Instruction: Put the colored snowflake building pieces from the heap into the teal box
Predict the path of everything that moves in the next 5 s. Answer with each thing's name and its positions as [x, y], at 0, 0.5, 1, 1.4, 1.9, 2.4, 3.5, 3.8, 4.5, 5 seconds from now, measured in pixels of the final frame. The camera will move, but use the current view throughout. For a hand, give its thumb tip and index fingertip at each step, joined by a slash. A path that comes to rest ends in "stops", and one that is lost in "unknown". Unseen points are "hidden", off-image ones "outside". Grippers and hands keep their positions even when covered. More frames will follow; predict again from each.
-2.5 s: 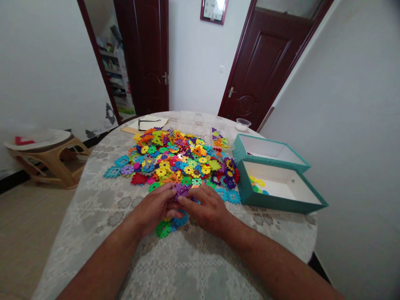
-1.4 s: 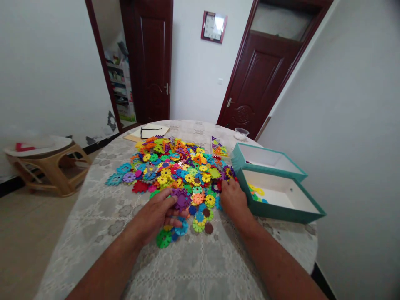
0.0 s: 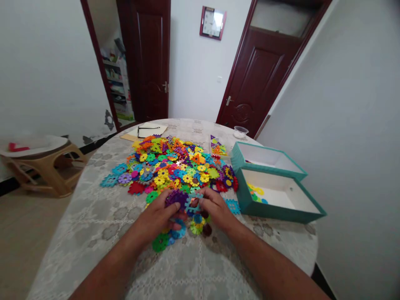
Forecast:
stack of purple snowflake pieces: [176, 200] [181, 200] [188, 199] [241, 155] hidden hidden hidden hidden hidden hidden
light blue square frame piece: [194, 202] [189, 209] [190, 211] [241, 161] hidden hidden hidden hidden hidden hidden
bunch of orange, red and purple pieces: hidden hidden hidden hidden hidden hidden [199, 197] [209, 194] [197, 203] [188, 198]
left hand: [184, 203]/[180, 194] [186, 201]/[182, 195] [187, 209]/[185, 203] [175, 201]/[171, 199] [152, 245]/[152, 223] [159, 253]/[163, 224] [194, 230]/[193, 213] [196, 259]/[194, 219] [196, 208]/[195, 204] [187, 202]/[184, 206]
right hand: [197, 201]/[196, 201] [186, 209]/[188, 198] [187, 211]/[185, 207] [240, 163]/[237, 156] [251, 157]/[253, 151] [191, 240]/[185, 222] [203, 200]/[198, 188] [209, 195]/[209, 199] [205, 207]/[203, 209] [220, 194]/[216, 191]

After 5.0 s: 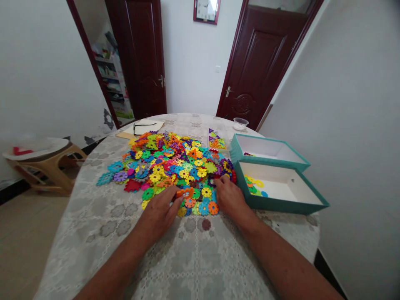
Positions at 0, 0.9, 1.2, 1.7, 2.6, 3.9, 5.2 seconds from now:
bunch of orange, red and purple pieces: [184, 194] [188, 200] [186, 200] [181, 199] [170, 197] [183, 198] hidden
left hand: [182, 198]/[180, 202] [184, 200]/[188, 196] [185, 204]/[185, 206] [182, 200]/[179, 202] [173, 198]/[174, 186] [181, 205]/[187, 185] [167, 204]/[172, 194]
right hand: [218, 188]/[215, 186] [203, 201]/[200, 197] [198, 205]/[195, 201] [214, 189]/[205, 183] [226, 179]/[226, 179] [183, 208]/[187, 185] [222, 199]/[213, 189]

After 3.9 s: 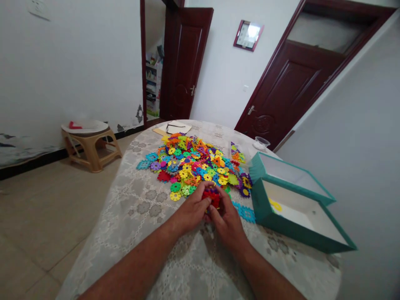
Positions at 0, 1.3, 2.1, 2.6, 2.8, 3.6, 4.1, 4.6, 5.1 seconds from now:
blue square building pieces: [246, 213] [246, 213] [238, 206] [237, 210] [237, 207] [242, 201] [274, 170] hidden hidden
left hand: [211, 202]/[216, 186] [192, 200]/[197, 191] [199, 199]/[201, 193] [198, 199]/[200, 193] [202, 198]/[204, 192] [216, 207]/[218, 200] [181, 193]/[184, 186] [184, 198]/[187, 189] [201, 214]/[206, 206]
right hand: [210, 206]/[214, 186] [243, 209]/[235, 197] [237, 210]/[235, 196] [237, 218]/[231, 202] [238, 214]/[233, 197] [245, 198]/[237, 190] [277, 169]/[276, 166] [254, 175]/[253, 170] [212, 213]/[211, 197]

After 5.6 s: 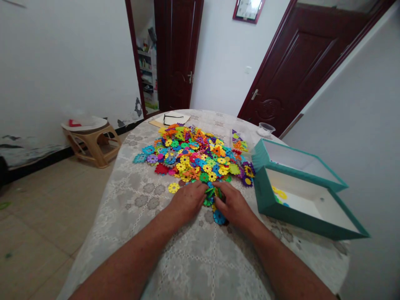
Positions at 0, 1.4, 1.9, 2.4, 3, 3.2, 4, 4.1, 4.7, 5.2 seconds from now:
bunch of green and yellow snowflake pieces: [213, 193] [219, 189] [275, 184] [281, 200] stops
bunch of orange and blue snowflake pieces: hidden hidden hidden [217, 196] [215, 205] [221, 201] [235, 215] [235, 216] [222, 219] [221, 221]
left hand: [204, 195]/[207, 194] [210, 192]/[210, 178] [201, 216]/[209, 198] [195, 194]/[198, 185] [185, 178]/[187, 178] [182, 176]/[184, 177] [175, 172]/[177, 171] [173, 172]/[175, 171] [173, 189]/[172, 182] [180, 195]/[182, 184]
right hand: [217, 198]/[211, 185] [223, 189]/[218, 184] [283, 181]/[277, 174] [221, 197]/[217, 194] [212, 207]/[210, 206] [224, 203]/[221, 205] [238, 218]/[232, 215] [238, 220]/[234, 218] [223, 223]/[219, 221] [223, 229]/[216, 223]

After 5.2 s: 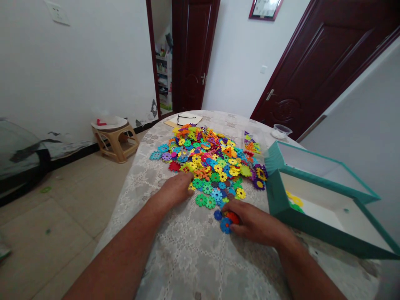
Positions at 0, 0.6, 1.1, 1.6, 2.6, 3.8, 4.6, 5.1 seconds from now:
bunch of orange and blue snowflake pieces: [230, 220] [234, 225] [238, 199] [234, 198] [232, 194] [295, 206] [295, 206] hidden
bunch of green and blue snowflake pieces: hidden hidden hidden hidden hidden [218, 195] [227, 194] [220, 193]
left hand: [191, 192]/[193, 182] [193, 193]/[197, 186] [194, 191]/[197, 189] [193, 183]/[197, 186] [221, 193]/[229, 178] [210, 198]/[209, 194] [212, 190]/[215, 187] [217, 193]/[223, 188]
right hand: [232, 228]/[226, 222] [237, 232]/[233, 226] [235, 202]/[231, 198] [230, 200]/[228, 197] [229, 195]/[227, 191] [219, 206]/[218, 190] [230, 195]/[223, 189] [222, 195]/[220, 188]

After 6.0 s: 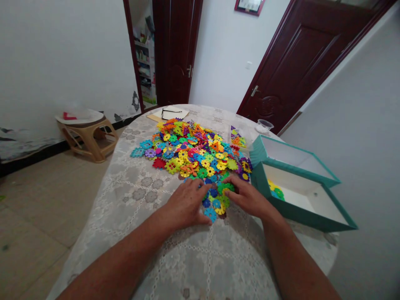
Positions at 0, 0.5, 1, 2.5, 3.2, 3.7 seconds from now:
bunch of green and blue snowflake pieces: [226, 187] [219, 202] [214, 195] [241, 180] [265, 188] [280, 193]
left hand: [209, 223]/[213, 188] [203, 200]/[207, 191] [205, 196]/[210, 191] [200, 177]/[204, 170] [202, 190]/[205, 176] [205, 197]/[207, 188]
right hand: [227, 192]/[222, 188] [222, 207]/[218, 201] [216, 202]/[210, 196] [238, 178]/[234, 175] [261, 171]/[256, 165] [223, 192]/[224, 188]

